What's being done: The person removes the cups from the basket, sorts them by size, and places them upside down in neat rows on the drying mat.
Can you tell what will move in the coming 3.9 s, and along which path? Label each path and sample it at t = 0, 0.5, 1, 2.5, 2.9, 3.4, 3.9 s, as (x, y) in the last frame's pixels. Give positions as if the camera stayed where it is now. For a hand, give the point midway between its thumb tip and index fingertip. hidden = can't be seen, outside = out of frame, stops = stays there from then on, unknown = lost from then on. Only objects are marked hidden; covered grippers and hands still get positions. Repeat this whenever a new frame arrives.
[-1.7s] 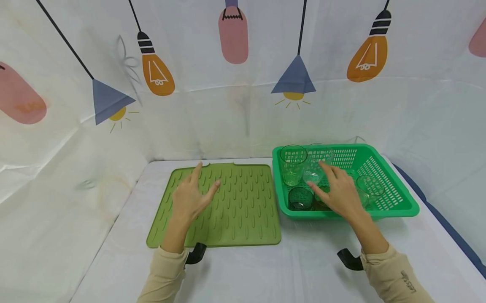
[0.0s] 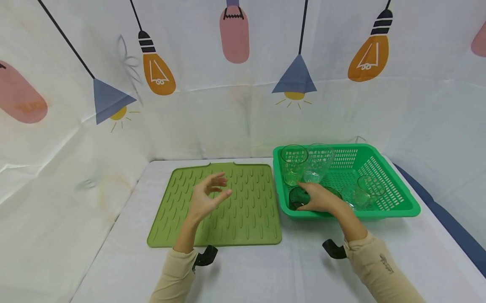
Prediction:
small gray glass cup: (301, 199) (300, 199) (301, 188) (278, 181) (273, 182) (270, 184) (268, 185)
left hand: (228, 185) (229, 185) (232, 184) (258, 180) (263, 181) (267, 178) (272, 179)
right hand: (299, 198) (299, 199) (302, 185) (280, 177) (275, 177) (273, 178) (272, 181)

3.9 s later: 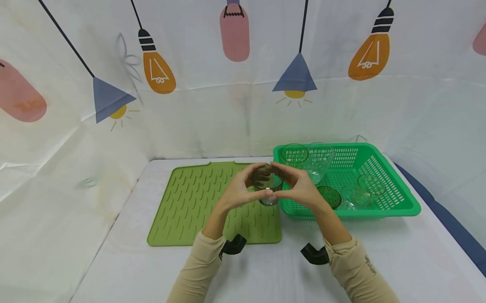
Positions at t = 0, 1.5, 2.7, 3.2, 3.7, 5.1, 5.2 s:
small gray glass cup: (268, 183) (264, 181) (269, 177) (270, 176) (270, 177) (244, 176) (240, 175)
left hand: (272, 178) (264, 178) (259, 177) (259, 176) (249, 192) (160, 240) (159, 240)
right hand: (272, 180) (281, 183) (283, 177) (278, 173) (279, 172) (251, 170) (248, 168)

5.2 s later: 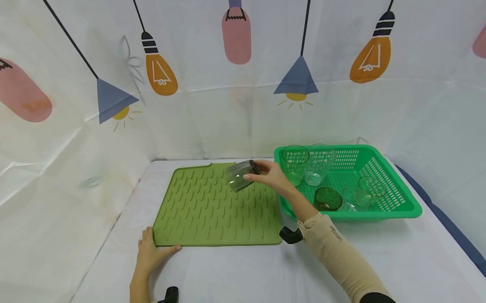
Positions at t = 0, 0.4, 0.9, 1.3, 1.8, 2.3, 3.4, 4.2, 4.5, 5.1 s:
small gray glass cup: (241, 176) (226, 172) (216, 172) (210, 174) (207, 176) (205, 178) (201, 182) stops
right hand: (249, 169) (233, 166) (220, 167) (208, 172) (206, 172) (204, 173) (201, 176) (211, 180) (217, 183) (243, 187)

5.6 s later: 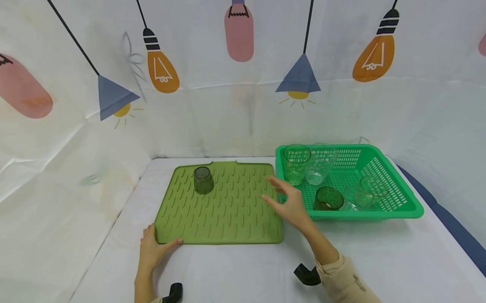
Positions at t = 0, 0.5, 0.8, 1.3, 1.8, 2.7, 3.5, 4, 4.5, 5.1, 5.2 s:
small amber glass cup: (329, 199) (329, 199) (329, 199) (329, 199) (329, 199) (327, 199) (324, 180) (321, 174) (315, 173) (308, 174) (307, 175)
left hand: (163, 235) (165, 230) (172, 226) (193, 214) (216, 207) (169, 227) (164, 234) (169, 229) (192, 214) (221, 197) (226, 196)
right hand: (267, 189) (285, 191) (290, 192) (294, 194) (307, 193) (329, 197) (327, 177) (325, 168) (320, 167) (311, 169) (308, 170)

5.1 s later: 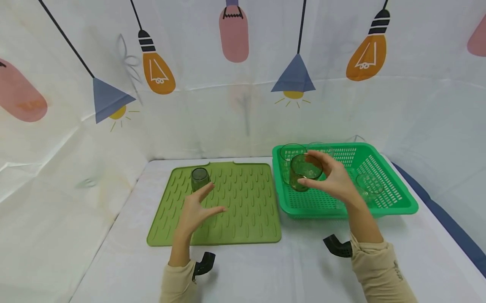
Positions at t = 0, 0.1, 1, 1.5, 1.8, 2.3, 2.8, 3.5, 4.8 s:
small amber glass cup: (305, 173) (303, 173) (284, 180) (277, 182) (277, 183) (277, 184) (275, 187) (273, 183) (279, 177)
left hand: (219, 198) (224, 196) (264, 181) (274, 180) (278, 179) (278, 182) (279, 184) (273, 182) (260, 187)
right hand: (307, 168) (305, 168) (285, 174) (279, 177) (280, 176) (281, 178) (280, 177) (293, 173) (287, 173)

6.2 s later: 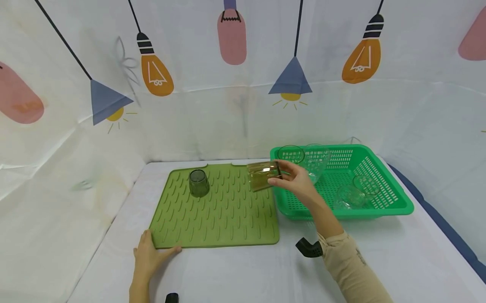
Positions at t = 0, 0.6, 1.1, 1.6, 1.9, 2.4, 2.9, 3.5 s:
small amber glass cup: (264, 175) (245, 164) (235, 162) (226, 171) (224, 176) (220, 180) stops
right hand: (273, 170) (251, 159) (238, 156) (226, 167) (224, 171) (217, 174) (222, 174) (221, 175)

